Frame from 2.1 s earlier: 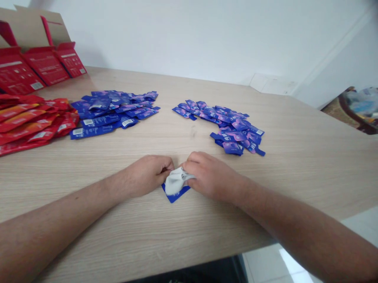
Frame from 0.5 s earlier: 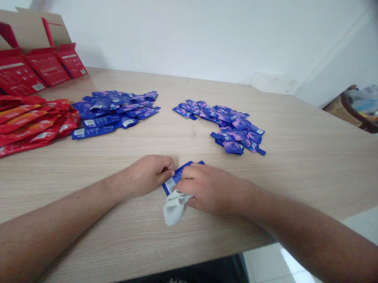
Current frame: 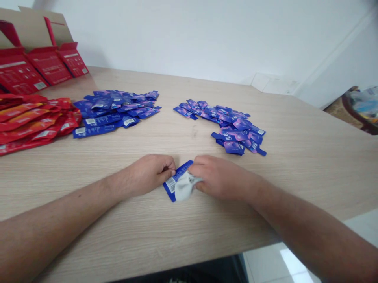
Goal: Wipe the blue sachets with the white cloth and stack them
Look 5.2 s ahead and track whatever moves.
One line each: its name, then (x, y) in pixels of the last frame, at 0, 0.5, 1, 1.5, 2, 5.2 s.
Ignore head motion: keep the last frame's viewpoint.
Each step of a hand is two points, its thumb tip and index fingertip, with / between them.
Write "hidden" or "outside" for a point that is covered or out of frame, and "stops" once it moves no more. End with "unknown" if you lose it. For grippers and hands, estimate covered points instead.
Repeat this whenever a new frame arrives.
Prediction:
white cloth: (185, 186) (177, 184) (177, 206) (187, 178) (175, 187) (186, 170)
blue sachet: (178, 178) (177, 178) (177, 179) (177, 179) (178, 172) (112, 100)
left hand: (171, 172)/(170, 177) (170, 171)/(170, 176) (172, 171)/(170, 178) (172, 172)/(171, 176) (171, 171)/(170, 176) (190, 116)/(187, 111)
right hand: (192, 186)/(192, 183) (190, 184)/(189, 180) (190, 196)/(190, 192) (194, 182)/(194, 178) (188, 185)/(187, 180) (196, 171)/(193, 165)

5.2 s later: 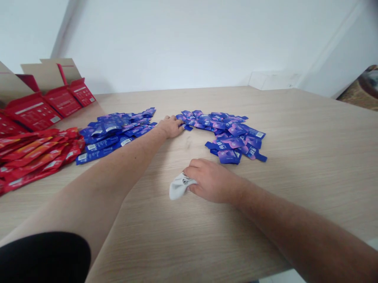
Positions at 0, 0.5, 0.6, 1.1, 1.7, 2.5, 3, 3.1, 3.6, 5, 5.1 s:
white cloth: (180, 186) (180, 192) (180, 195) (183, 195) (182, 195) (162, 218) (173, 224) (181, 190) (168, 210) (173, 202) (166, 232)
blue sachet: (183, 126) (174, 155) (171, 162) (168, 194) (172, 191) (174, 202) (174, 197) (179, 201) (176, 203) (175, 204) (170, 200)
left hand: (186, 128)/(183, 123) (176, 160)/(167, 149) (174, 170)/(166, 154) (163, 182)/(160, 182) (164, 205)/(161, 194) (166, 192)/(167, 197) (167, 193)/(169, 197) stops
right hand: (190, 187)/(188, 181) (191, 192)/(188, 187) (191, 194)/(187, 189) (193, 195)/(192, 192) (192, 198)/(193, 195) (175, 204)/(171, 202) (179, 205)/(171, 205) (184, 191)/(177, 189) (178, 203)/(173, 204) (181, 202)/(177, 200) (179, 210)/(176, 210)

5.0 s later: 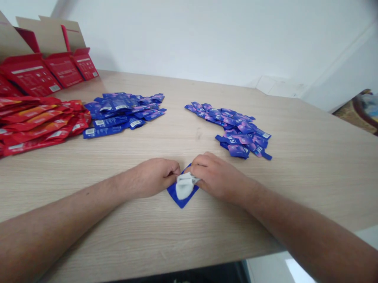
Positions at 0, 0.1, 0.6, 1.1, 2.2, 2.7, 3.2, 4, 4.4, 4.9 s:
white cloth: (185, 186) (179, 211) (190, 187) (183, 187) (182, 187) (183, 212) (189, 184) (187, 179) (186, 180) (181, 209)
right hand: (193, 186)/(188, 184) (192, 193)/(187, 193) (195, 189)/(191, 188) (193, 186)/(189, 184) (193, 185)/(189, 183) (193, 193)/(190, 193) (196, 184)/(193, 183) (196, 183)/(192, 180) (196, 183)/(193, 180) (194, 192)/(193, 192)

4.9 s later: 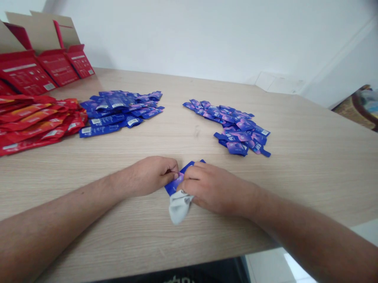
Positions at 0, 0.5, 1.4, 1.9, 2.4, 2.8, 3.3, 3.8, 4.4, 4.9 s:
white cloth: (180, 207) (188, 189) (180, 191) (185, 201) (185, 178) (185, 175) (199, 154) (203, 149) (223, 137) (194, 168)
blue sachet: (179, 181) (181, 182) (179, 178) (181, 180) (182, 185) (183, 185) (186, 180) (190, 178) (186, 172) (188, 180)
left hand: (175, 175)/(175, 180) (176, 175)/(175, 181) (175, 175)/(175, 180) (176, 175)/(175, 181) (175, 174)/(175, 180) (175, 174)/(175, 180) (177, 169)/(175, 168) (179, 193)/(185, 177) (177, 164)/(169, 170) (174, 174)/(173, 178)
right hand: (193, 190)/(191, 189) (194, 186)/(193, 184) (193, 186)/(191, 185) (194, 189)/(193, 189) (194, 183)/(193, 179) (195, 179)/(194, 177) (203, 158)/(203, 155) (204, 155)/(206, 151) (217, 142)/(217, 130) (203, 170)/(200, 166)

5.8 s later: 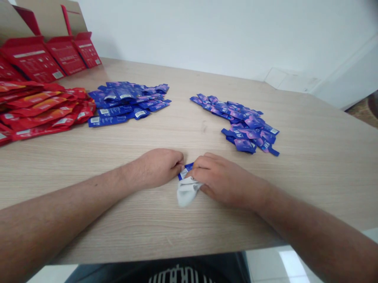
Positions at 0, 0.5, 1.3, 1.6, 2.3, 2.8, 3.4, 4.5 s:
white cloth: (188, 191) (198, 176) (202, 165) (193, 187) (187, 189) (200, 169) (191, 177) (192, 172)
blue sachet: (188, 172) (195, 171) (197, 173) (192, 169) (190, 168) (196, 172) stops
right hand: (202, 180)/(196, 179) (206, 174)/(202, 172) (208, 169)/(205, 167) (206, 176)/(203, 176) (202, 177)/(199, 176) (208, 170)/(206, 168) (206, 172)/(203, 171) (206, 171)/(203, 169)

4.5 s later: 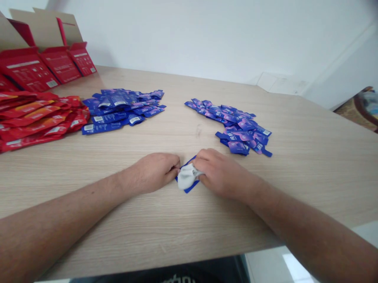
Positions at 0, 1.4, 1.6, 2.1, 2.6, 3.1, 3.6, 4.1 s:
white cloth: (187, 176) (193, 166) (185, 193) (194, 173) (188, 171) (186, 190) (195, 168) (189, 170)

